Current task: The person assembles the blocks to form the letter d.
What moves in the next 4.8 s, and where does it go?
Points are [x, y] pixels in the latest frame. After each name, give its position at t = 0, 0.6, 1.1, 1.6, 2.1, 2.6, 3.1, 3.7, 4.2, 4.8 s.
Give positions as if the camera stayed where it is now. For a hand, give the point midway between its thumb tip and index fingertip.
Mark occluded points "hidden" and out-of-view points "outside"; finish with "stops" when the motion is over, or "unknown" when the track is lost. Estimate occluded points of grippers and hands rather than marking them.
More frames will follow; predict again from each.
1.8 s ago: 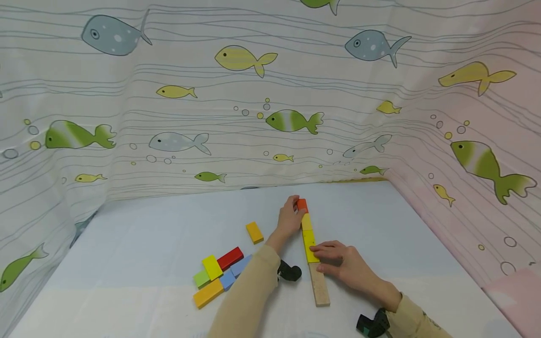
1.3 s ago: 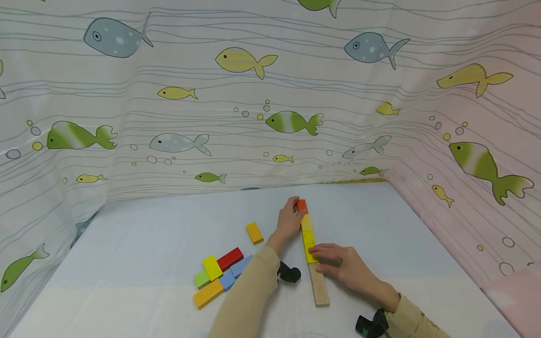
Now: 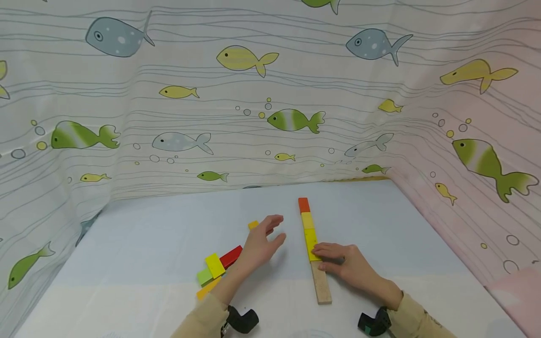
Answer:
red rectangular block: [231, 256] [231, 256] [231, 256] [231, 256] [233, 256] [232, 256] [232, 256] [232, 255] [236, 249] [261, 243]
left hand: [279, 226] [246, 244] [228, 247] [229, 255] [228, 256] unknown

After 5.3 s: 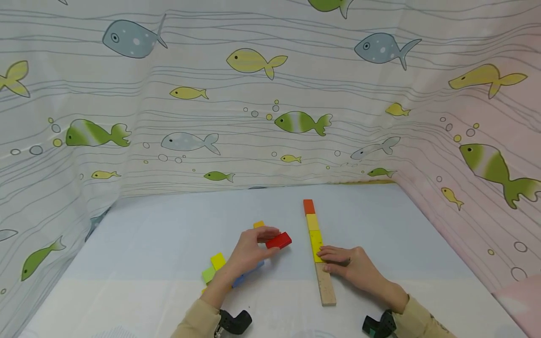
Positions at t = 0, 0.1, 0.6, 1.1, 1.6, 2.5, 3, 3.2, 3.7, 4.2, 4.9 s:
red rectangular block: [279, 241] [282, 241] [292, 233] [295, 231] stops
left hand: [275, 242] [277, 241] [289, 233] [292, 231] [294, 230] [294, 230] [285, 234] [274, 236] [251, 240] [246, 250] [250, 260]

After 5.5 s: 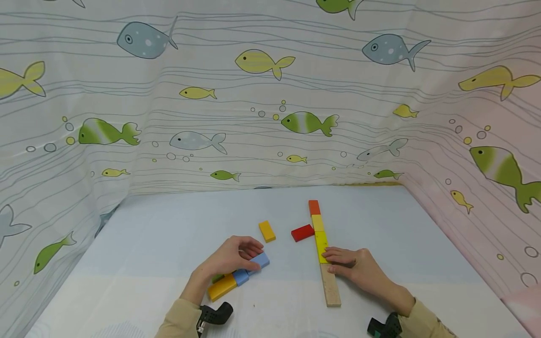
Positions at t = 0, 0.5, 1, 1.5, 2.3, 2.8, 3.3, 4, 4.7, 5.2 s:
long light blue block: [260, 262] [260, 261] [262, 258] [271, 257] [284, 243] stops
yellow-orange rectangular block: [267, 231] [267, 231] [267, 231] [267, 231] [267, 231] [267, 231] [267, 231] [267, 231] [267, 231] [260, 220]
left hand: [257, 260] [257, 259] [259, 257] [268, 254] [280, 240] [279, 238] [281, 240] [282, 240] [276, 236] [258, 231]

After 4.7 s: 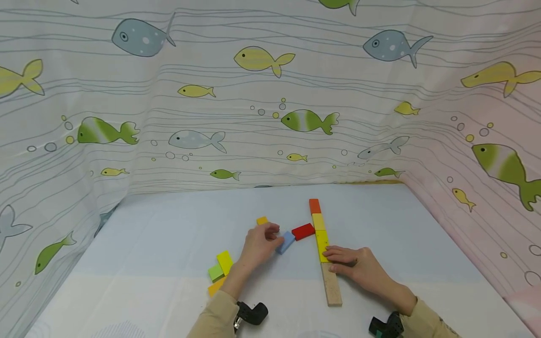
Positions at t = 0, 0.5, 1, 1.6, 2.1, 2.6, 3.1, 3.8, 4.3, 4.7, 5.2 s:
yellow-orange rectangular block: [262, 222] [258, 221] [256, 222] [256, 222] [256, 222] [258, 224] [259, 228] [264, 249] [269, 260] [271, 261] [272, 262]
left hand: [276, 235] [258, 230] [248, 224] [249, 222] [249, 223] [251, 224] [250, 230] [258, 251] [265, 262] stops

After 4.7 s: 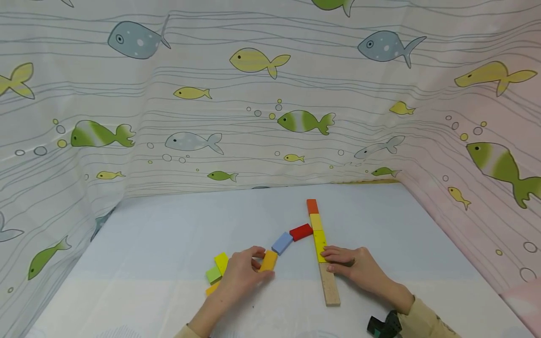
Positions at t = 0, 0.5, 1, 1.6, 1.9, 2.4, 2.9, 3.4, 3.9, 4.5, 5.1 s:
left hand: [265, 265] [265, 266] [267, 267] [268, 267] [268, 268] [268, 267] [269, 267] [267, 268] [251, 266] [216, 261] [218, 264]

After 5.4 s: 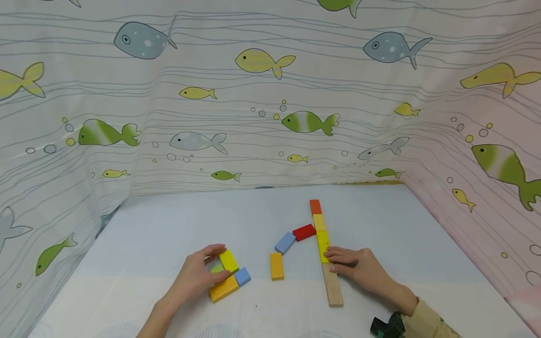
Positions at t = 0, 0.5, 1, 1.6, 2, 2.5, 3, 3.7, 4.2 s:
bright yellow rectangular block: [229, 261] [230, 262] [230, 261] [238, 262] [249, 268] [267, 280] [277, 292] stops
left hand: [223, 261] [225, 262] [225, 262] [234, 262] [244, 269] [262, 281] [273, 293] stops

